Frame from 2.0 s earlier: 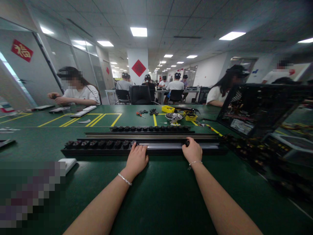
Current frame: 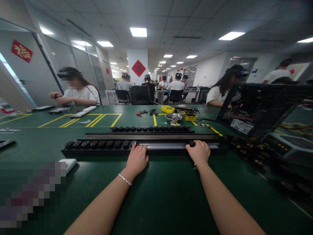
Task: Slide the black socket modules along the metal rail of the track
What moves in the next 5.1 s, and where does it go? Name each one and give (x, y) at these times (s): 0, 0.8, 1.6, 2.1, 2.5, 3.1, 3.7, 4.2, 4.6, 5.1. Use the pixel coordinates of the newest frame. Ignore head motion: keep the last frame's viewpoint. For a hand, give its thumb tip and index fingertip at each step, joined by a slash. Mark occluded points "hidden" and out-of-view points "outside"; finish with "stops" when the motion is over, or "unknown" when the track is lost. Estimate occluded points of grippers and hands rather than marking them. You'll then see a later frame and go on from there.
black socket module: (192, 144) (194, 144) (196, 144) (196, 143) (198, 143) (199, 144) (200, 145) (201, 144) stops
right hand: (189, 145)/(192, 142) (191, 145)/(192, 144) (193, 145)/(196, 142) (194, 145)/(196, 142) (195, 145)/(199, 140) (195, 145)/(198, 143) (197, 145)/(198, 144) (198, 145)/(202, 141) stops

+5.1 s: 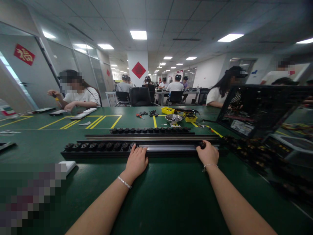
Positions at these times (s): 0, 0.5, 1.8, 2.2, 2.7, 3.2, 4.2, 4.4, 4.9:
black socket module: (202, 146) (203, 146) (205, 145) (206, 145) (205, 145) (206, 145) (208, 146) stops
right hand: (200, 146)/(203, 142) (200, 146)/(203, 142) (202, 146)/(205, 142) (202, 146)/(206, 142) (202, 146)/(206, 142) (203, 146)/(206, 142) (205, 146)/(208, 142) (205, 146)/(208, 142) (207, 146)/(211, 143)

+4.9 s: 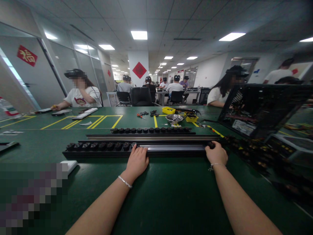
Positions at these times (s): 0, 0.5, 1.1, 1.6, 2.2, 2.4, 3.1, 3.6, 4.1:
black socket module: (211, 146) (213, 145) (213, 146) (214, 146) (216, 146) (217, 146) stops

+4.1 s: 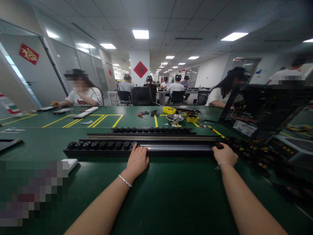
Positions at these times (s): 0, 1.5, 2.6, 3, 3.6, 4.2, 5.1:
black socket module: (220, 147) (224, 147) (228, 146) (228, 146) (245, 151) (274, 175) (272, 173)
right hand: (214, 147)/(219, 145) (220, 147)/(223, 144) (223, 147)/(227, 144) (224, 147)/(227, 144) (238, 149)/(245, 148) (264, 173)/(271, 172) (267, 172)/(276, 163)

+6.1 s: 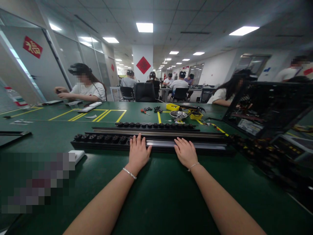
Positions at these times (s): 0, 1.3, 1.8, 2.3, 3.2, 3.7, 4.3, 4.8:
black socket module: hidden (138, 139) (141, 140) (146, 141) (151, 141) (154, 141) stops
left hand: (150, 146)/(144, 138) (151, 148)/(149, 140) (152, 149)/(152, 141) (151, 149)/(141, 138) (152, 150)/(147, 140) (153, 151)/(150, 140) stops
right hand: (176, 145)/(174, 140) (175, 147)/(174, 141) (175, 147)/(173, 141) (175, 147)/(174, 142) (164, 154)/(160, 146) (163, 154)/(157, 146) (164, 153)/(157, 145) (166, 152)/(159, 146)

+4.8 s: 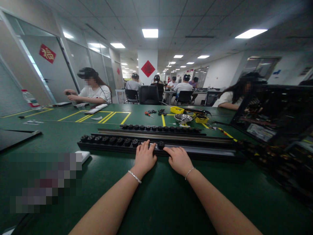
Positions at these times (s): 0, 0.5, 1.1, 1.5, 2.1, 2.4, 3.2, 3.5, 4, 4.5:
black socket module: (161, 145) (163, 145) (164, 145) (165, 145) (169, 146) (170, 146) (174, 146) (175, 146) stops
right hand: (171, 157)/(163, 150) (173, 157)/(166, 150) (173, 157)/(166, 149) (175, 157)/(167, 150) (178, 157)/(171, 150) (179, 157)/(173, 150) (183, 156)/(177, 151) (184, 155)/(177, 151) (187, 155)/(179, 151) (189, 155)/(180, 151)

